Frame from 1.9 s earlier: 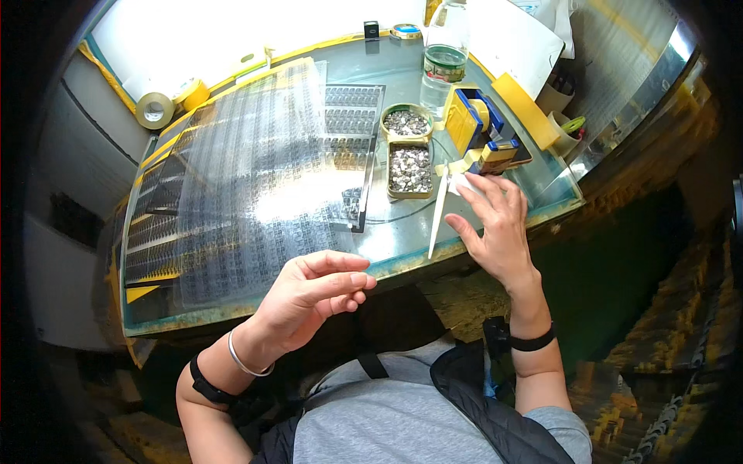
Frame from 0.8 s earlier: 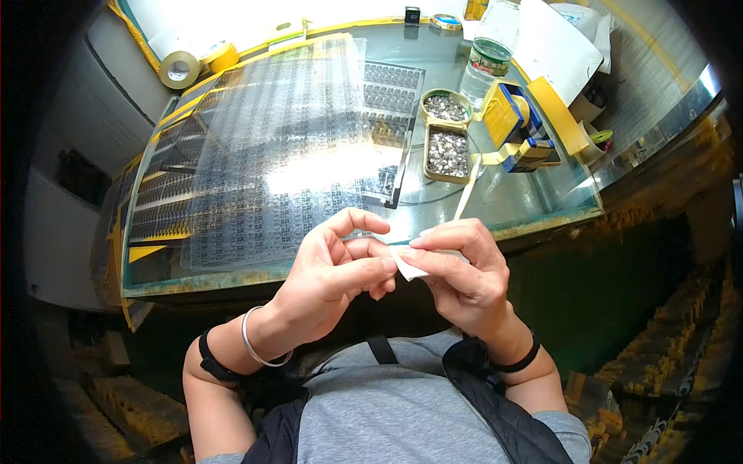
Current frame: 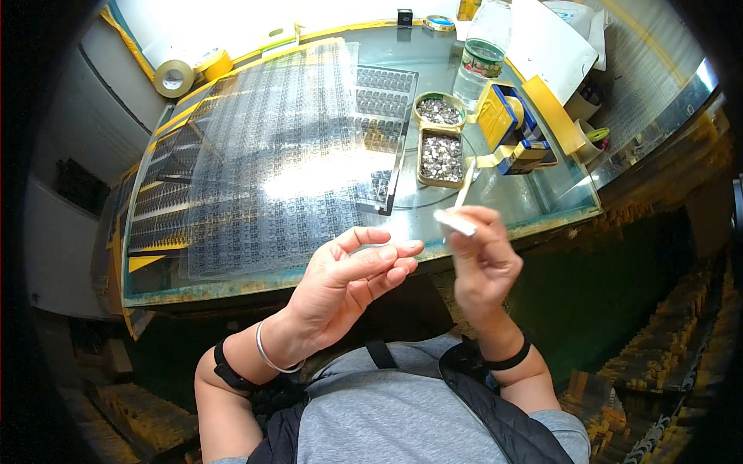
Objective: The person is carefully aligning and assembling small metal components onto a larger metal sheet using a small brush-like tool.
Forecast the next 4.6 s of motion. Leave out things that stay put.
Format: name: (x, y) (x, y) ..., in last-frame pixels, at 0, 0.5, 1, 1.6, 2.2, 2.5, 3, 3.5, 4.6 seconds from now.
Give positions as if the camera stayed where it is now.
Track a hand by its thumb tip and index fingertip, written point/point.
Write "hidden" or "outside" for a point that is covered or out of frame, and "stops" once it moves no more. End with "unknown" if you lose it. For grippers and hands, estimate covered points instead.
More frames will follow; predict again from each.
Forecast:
white folded wipe: (455, 223) (496, 193) stops
white-handled craft knife: (466, 186) (466, 186) (466, 186) (461, 206) (433, 254) (409, 279) (408, 284) (400, 288) (417, 257)
clear film sheet with fine printed pattern: (279, 154) (279, 154) (279, 154) (279, 154) (266, 167) (255, 171) (254, 173) (254, 173) (266, 167)
left hand: (387, 249)/(385, 234) (405, 223)/(402, 208) (438, 149)/(430, 152) (438, 247)/(415, 253) (309, 280)/(290, 239) (346, 288)/(347, 263) (355, 284)/(356, 262) (355, 286)/(356, 263) (347, 250)/(347, 238)
right hand: (450, 232)/(448, 217) (499, 202)/(504, 176) (506, 190)/(511, 171) (450, 230)/(445, 201) (438, 255)/(416, 231) (385, 267)/(381, 256) (387, 273)/(380, 264) (384, 274)/(375, 267) (379, 235)/(376, 220)

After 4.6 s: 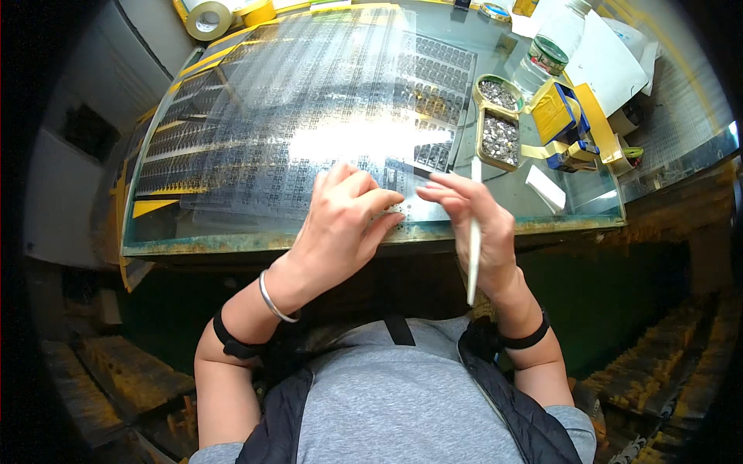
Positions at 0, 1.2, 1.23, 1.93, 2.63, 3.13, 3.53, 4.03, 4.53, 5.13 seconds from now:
white folded wipe: (546, 188) (546, 188) (546, 188) (546, 188) (546, 188) (546, 188) (546, 188) (546, 188) (581, 97) (597, 12)
white-handled craft knife: (475, 232) (447, 226) (446, 226) (441, 227) (467, 207) (617, 265) (602, 262) (563, 229) (547, 174) (547, 174)
left hand: (394, 215)/(396, 203) (394, 206)/(398, 193) (394, 205)/(399, 191) (405, 252)/(398, 226) (397, 228)/(395, 216) (394, 210)/(396, 203) (389, 206)/(394, 199) (407, 266)/(416, 252) (401, 270)/(409, 272) (367, 275)/(371, 280)
right hand: (432, 205)/(434, 188) (408, 223)/(421, 199) (408, 223)/(421, 199) (413, 208)/(420, 208) (442, 178)/(460, 177) (614, 236)/(618, 242) (600, 238)/(604, 245) (538, 200)/(554, 183) (517, 219)/(543, 190) (594, 12)/(594, 8)

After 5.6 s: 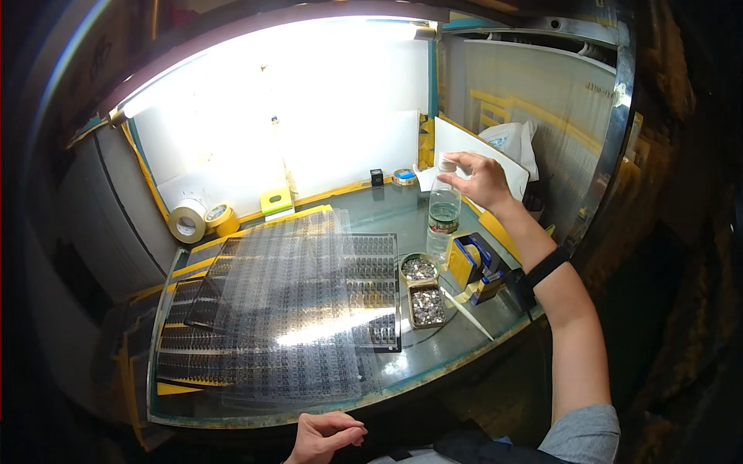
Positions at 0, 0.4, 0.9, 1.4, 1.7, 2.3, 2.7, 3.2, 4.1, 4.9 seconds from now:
white folded wipe: (447, 165) (534, 148) (509, 197) (455, 286) (400, 358) (384, 396) (423, 365) (516, 281) (509, 301) (509, 301)
clear plastic bottle with green label: (443, 213) (483, 129) (450, 196) (453, 217) (445, 213) stops
clear film sheet with fine printed pattern: (290, 304) (290, 304) (290, 304) (290, 304) (290, 304) (290, 304) (290, 304) (290, 304) (292, 303) (296, 329)
left hand: (352, 426)/(358, 426) (352, 424)/(355, 422) (352, 426)/(358, 416) (362, 429)/(369, 422) (363, 389)/(367, 374) (367, 398)/(365, 382) (372, 394)/(370, 381) (394, 354)/(388, 347) (325, 328)/(319, 315) (191, 425)/(211, 428)
right hand: (443, 172)/(447, 162) (539, 137)/(536, 143) (459, 148)/(466, 136) (465, 166)/(461, 157) (420, 353)/(398, 345) (400, 394)/(385, 389) (423, 366)/(417, 360) (518, 289)/(518, 275) (432, 374)/(431, 360) (404, 394)/(391, 393)

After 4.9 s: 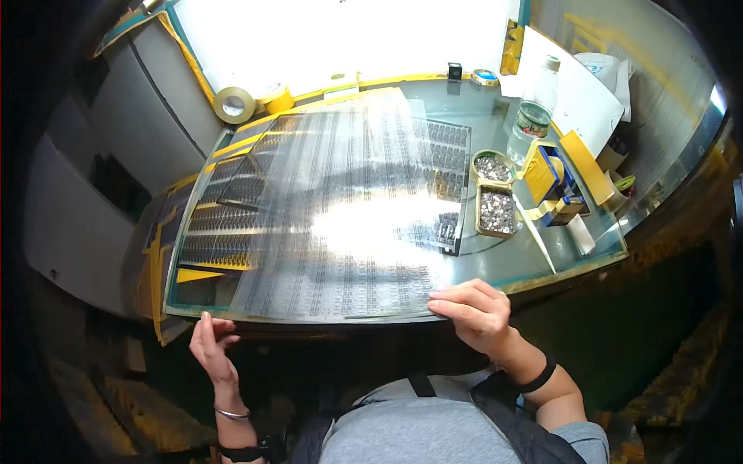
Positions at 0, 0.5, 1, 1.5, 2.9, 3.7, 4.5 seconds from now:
clear film sheet with fine printed pattern: (342, 211) (345, 240) (307, 239) (301, 171) (339, 140) stops
black patterned film sheet: (443, 183) (443, 183) (443, 183) (443, 183) (343, 219) (329, 243) hidden
black patterned film sheet: (211, 235) (211, 235) (211, 235) (211, 235) (211, 235) (229, 269) hidden
left hand: (204, 315)/(227, 318) (277, 235)/(281, 221) (248, 266)/(239, 245) (231, 189)/(237, 185) (332, 300)/(328, 286) (338, 331)/(338, 310) unknown
right hand: (447, 309)/(435, 304) (478, 337)/(469, 338) (468, 334)/(462, 336) (480, 251)/(483, 244) (473, 251)/(474, 245) (392, 336)/(380, 333) (457, 249)/(460, 241)

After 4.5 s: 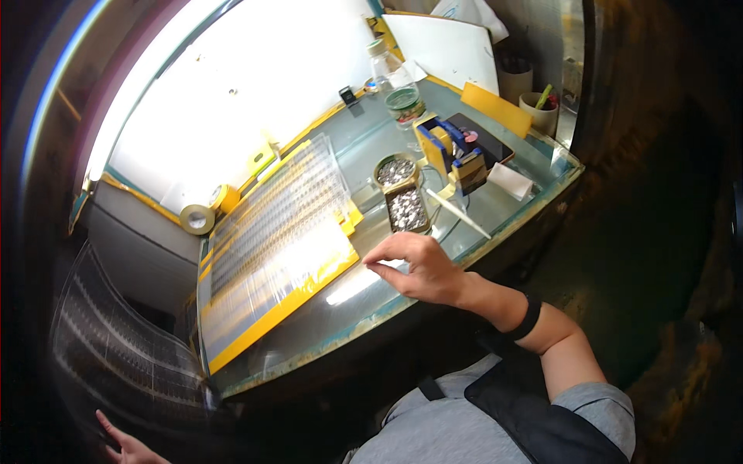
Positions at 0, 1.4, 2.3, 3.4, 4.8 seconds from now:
white-handled craft knife: (459, 213) (459, 213) (459, 213) (439, 285) (442, 315)
joined pair of tins of small metal pieces: (402, 193) (401, 199) (390, 207) stops
right hand: (374, 266)/(371, 259) (401, 254)/(397, 246) (399, 262)/(395, 258) (384, 279)/(372, 266) (389, 316)/(380, 312)

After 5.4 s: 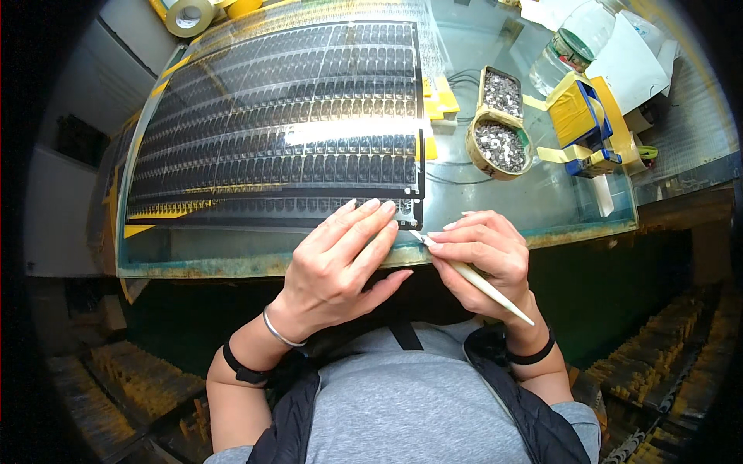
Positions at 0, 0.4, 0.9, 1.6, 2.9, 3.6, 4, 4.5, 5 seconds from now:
white-handled craft knife: (474, 276) (471, 278) (463, 283) (453, 255) (464, 235) (626, 274) (601, 265) (544, 247) (497, 221)
black patterned film sheet: (279, 210) (279, 210) (279, 210) (257, 217) (263, 229) (279, 234) stops
left hand: (398, 268)/(393, 225) (398, 268)/(396, 227) (396, 267)/(398, 226) (399, 220)/(401, 213) (394, 242)/(396, 229) (391, 218)/(395, 209) (379, 221)/(389, 213) (477, 136)/(484, 120) (459, 132)/(465, 117)
right hand: (440, 255)/(438, 247) (440, 257)/(438, 249) (432, 254)/(430, 246) (430, 214)/(428, 204) (432, 218)/(445, 214) (627, 248)/(633, 253) (605, 243)/(610, 248) (537, 209)/(547, 208) (485, 198)/(492, 185)

